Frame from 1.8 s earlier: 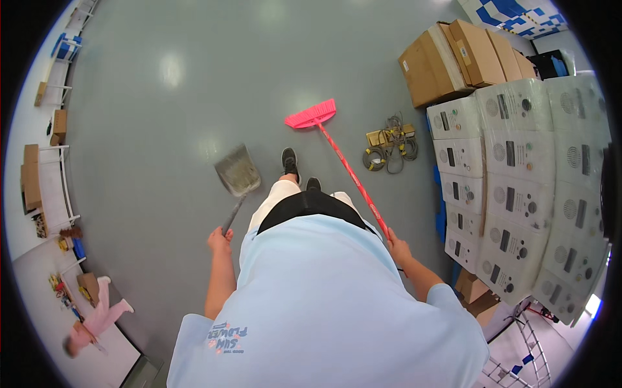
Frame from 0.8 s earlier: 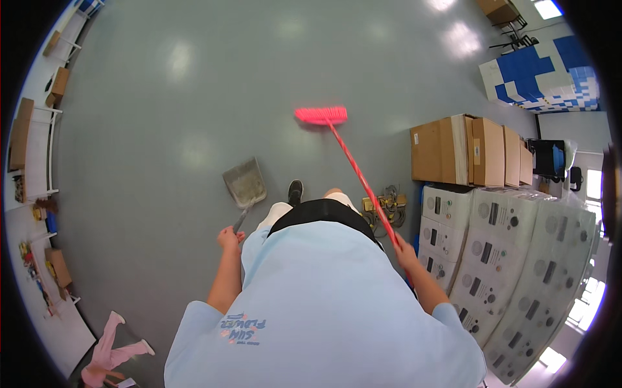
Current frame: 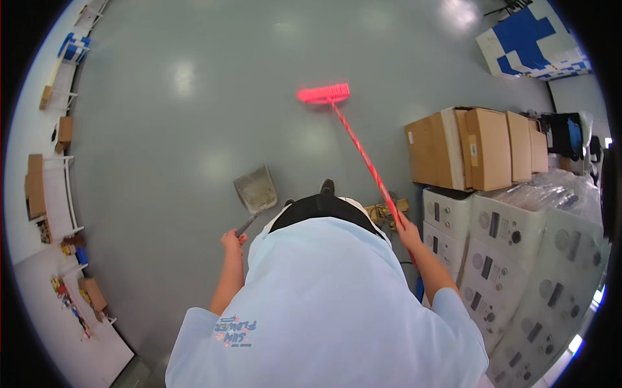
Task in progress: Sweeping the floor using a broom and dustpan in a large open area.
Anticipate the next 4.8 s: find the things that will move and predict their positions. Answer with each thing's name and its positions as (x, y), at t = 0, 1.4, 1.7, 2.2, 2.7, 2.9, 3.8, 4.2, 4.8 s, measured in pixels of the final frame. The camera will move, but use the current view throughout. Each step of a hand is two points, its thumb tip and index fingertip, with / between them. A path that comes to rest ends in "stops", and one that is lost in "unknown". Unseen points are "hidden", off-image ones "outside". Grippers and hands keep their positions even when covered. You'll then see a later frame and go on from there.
pink broom with red handle: (354, 139) (346, 32) (328, 55) (300, 31) (288, 67) (270, 54) (267, 47) (273, 44) (276, 45)
gray long-handled dustpan: (257, 194) (278, 84) (276, 81) (275, 84) (265, 99) (262, 98) (267, 118) (308, 113) (344, 119)
left hand: (234, 230)/(236, 230) (266, 100)/(270, 104) (272, 96)/(276, 100) (265, 109)/(270, 112) (267, 112)/(272, 113) (268, 112)/(273, 114) (280, 139)/(283, 140) (344, 138)/(345, 139) (367, 137)/(368, 137)
right hand: (399, 224)/(401, 212) (368, 63)/(371, 54) (401, 100)/(395, 83) (385, 54)/(371, 41) (396, 57)/(382, 53) (385, 37)/(369, 34) (338, 27)/(325, 25) (324, 26)/(314, 26) (318, 33)/(313, 35)

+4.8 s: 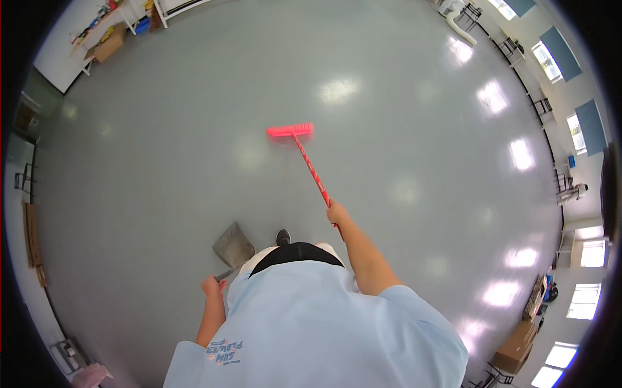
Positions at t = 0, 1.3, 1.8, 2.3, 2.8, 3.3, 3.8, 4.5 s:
pink broom with red handle: (310, 165) (348, 178) (326, 122) (315, 86) (297, 113) (287, 79) (299, 125) (303, 132)
gray long-handled dustpan: (234, 250) (247, 147) (262, 126) (266, 118) (260, 127) (261, 123) (259, 130) (268, 128)
left hand: (217, 275)/(219, 276) (221, 170)/(222, 174) (239, 141)/(242, 146) (256, 129)/(258, 135) (254, 137)/(253, 141) (246, 139)/(248, 145) (255, 142)/(255, 147) (255, 136)/(256, 142)
right hand: (334, 210)/(333, 204) (384, 255)/(387, 243) (367, 176)/(367, 166) (328, 125)/(334, 116) (361, 146)/(357, 139) (311, 114)/(311, 103) (376, 167)/(369, 157) (364, 192)/(360, 180)

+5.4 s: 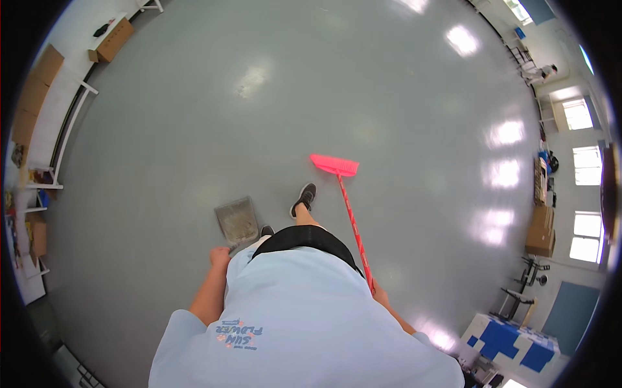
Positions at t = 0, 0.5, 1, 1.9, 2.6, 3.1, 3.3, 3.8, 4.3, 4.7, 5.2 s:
pink broom with red handle: (350, 209) (348, 125) (331, 145) (347, 117) (362, 78) (361, 60) (361, 59) (353, 42) (263, 27) (277, 33) (346, 52)
gray long-handled dustpan: (237, 224) (246, 170) (246, 125) (247, 100) (273, 81) (287, 58) (285, 56) (270, 61) (267, 64) (269, 64) (276, 59)
left hand: (228, 249)/(228, 250) (224, 212)/(226, 212) (224, 162)/(226, 163) (231, 131)/(233, 133) (251, 100)/(252, 104) (260, 77)/(261, 81) (264, 72)/(265, 77) (265, 75)/(267, 79) (264, 80)/(266, 84) (264, 82)/(266, 85) (262, 75)/(264, 78)
right hand: (371, 294)/(376, 277) (370, 175)/(371, 162) (408, 262)/(411, 251) (377, 195)/(380, 188) (379, 119)/(381, 116) (377, 96)/(378, 97) (381, 94)/(381, 94) (384, 64)/(381, 59) (308, 35)/(302, 31) (322, 37)/(325, 39) (399, 79)/(405, 82)

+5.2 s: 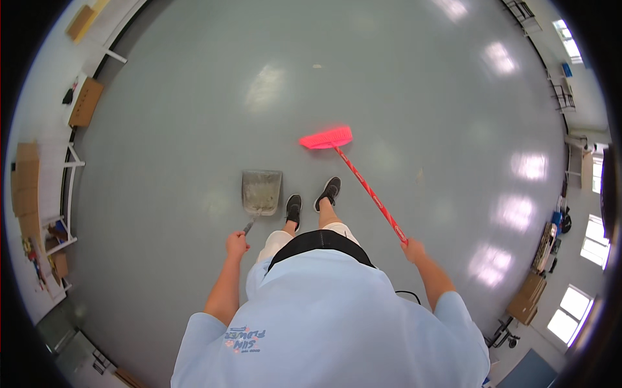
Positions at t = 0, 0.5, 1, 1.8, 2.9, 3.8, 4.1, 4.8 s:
pink broom with red handle: (357, 174) (402, 163) (321, 211) (345, 213) (453, 174) (423, 130) (463, 111) (418, 104)
gray long-handled dustpan: (260, 195) (294, 171) (295, 168) (298, 169) (350, 122) (381, 101) (383, 98) (379, 94)
left hand: (243, 235)/(246, 233) (261, 198)/(259, 197) (272, 180)/(267, 181) (269, 180)/(266, 181) (306, 124)/(306, 127) (360, 102)/(356, 103) (352, 98)/(350, 100) (356, 104)/(356, 108)
right hand: (405, 244)/(411, 244) (390, 199)/(395, 206) (365, 289)/(367, 287) (364, 280)/(363, 278) (445, 205)/(446, 208) (445, 199)/(444, 200) (467, 147)/(467, 149) (471, 165)/(471, 165)

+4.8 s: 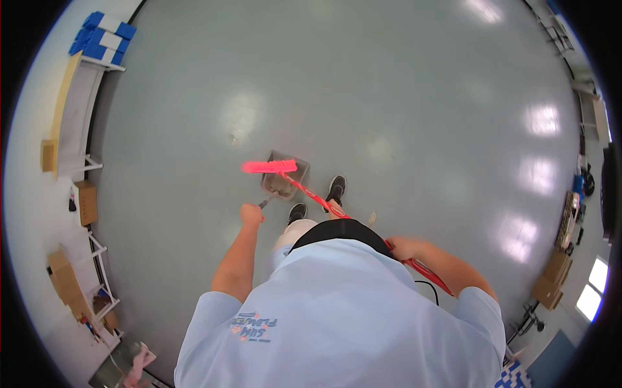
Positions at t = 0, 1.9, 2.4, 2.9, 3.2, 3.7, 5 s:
pink broom with red handle: (313, 196) (252, 35) (228, 16) (223, 28) (214, 7) (231, 36) (278, 0)
gray long-handled dustpan: (283, 178) (209, 84) (204, 66) (203, 68) (206, 66) (207, 70) (218, 55)
left hand: (257, 208)/(259, 210) (205, 122)/(209, 122) (201, 86)/(206, 87) (206, 78)/(208, 82) (207, 85)/(210, 88) (205, 89)/(207, 91) (209, 75)/(208, 78)
right hand: (390, 255)/(390, 255) (303, 31)/(304, 32) (259, 15)/(261, 15) outside (235, 7)/(238, 7) (285, 2)/(287, 3) (296, 22)/(299, 23)

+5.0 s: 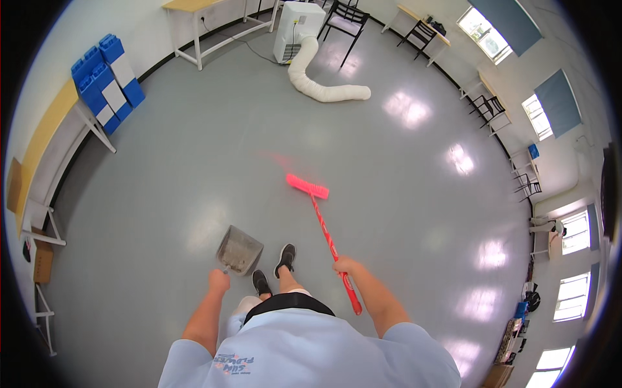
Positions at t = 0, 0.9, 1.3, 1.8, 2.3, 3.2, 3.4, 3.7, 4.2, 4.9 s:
pink broom with red handle: (323, 224) (339, 269) (340, 263) (370, 209) (390, 173) (413, 135) (414, 127) (415, 113) (419, 100) (408, 62)
gray long-handled dustpan: (238, 253) (245, 244) (256, 238) (288, 184) (324, 145) (395, 94) (404, 87) (409, 77) (406, 64) (399, 47)
left hand: (226, 277)/(224, 278) (213, 261)/(211, 259) (217, 252)/(216, 252) (247, 200)/(244, 200) (293, 147)/(290, 149) (375, 92)/(372, 94) (384, 84)/(380, 86) (391, 74)/(389, 76) (393, 61)/(391, 62) (395, 43)/(392, 45)
right hand: (336, 269)/(339, 271) (364, 337)/(366, 337) (349, 337)/(350, 336) (364, 250)/(363, 253) (384, 209)/(384, 210) (417, 157)/(416, 159) (419, 149)/(418, 151) (421, 135)/(420, 137) (425, 114)/(424, 116) (430, 78)/(429, 78)

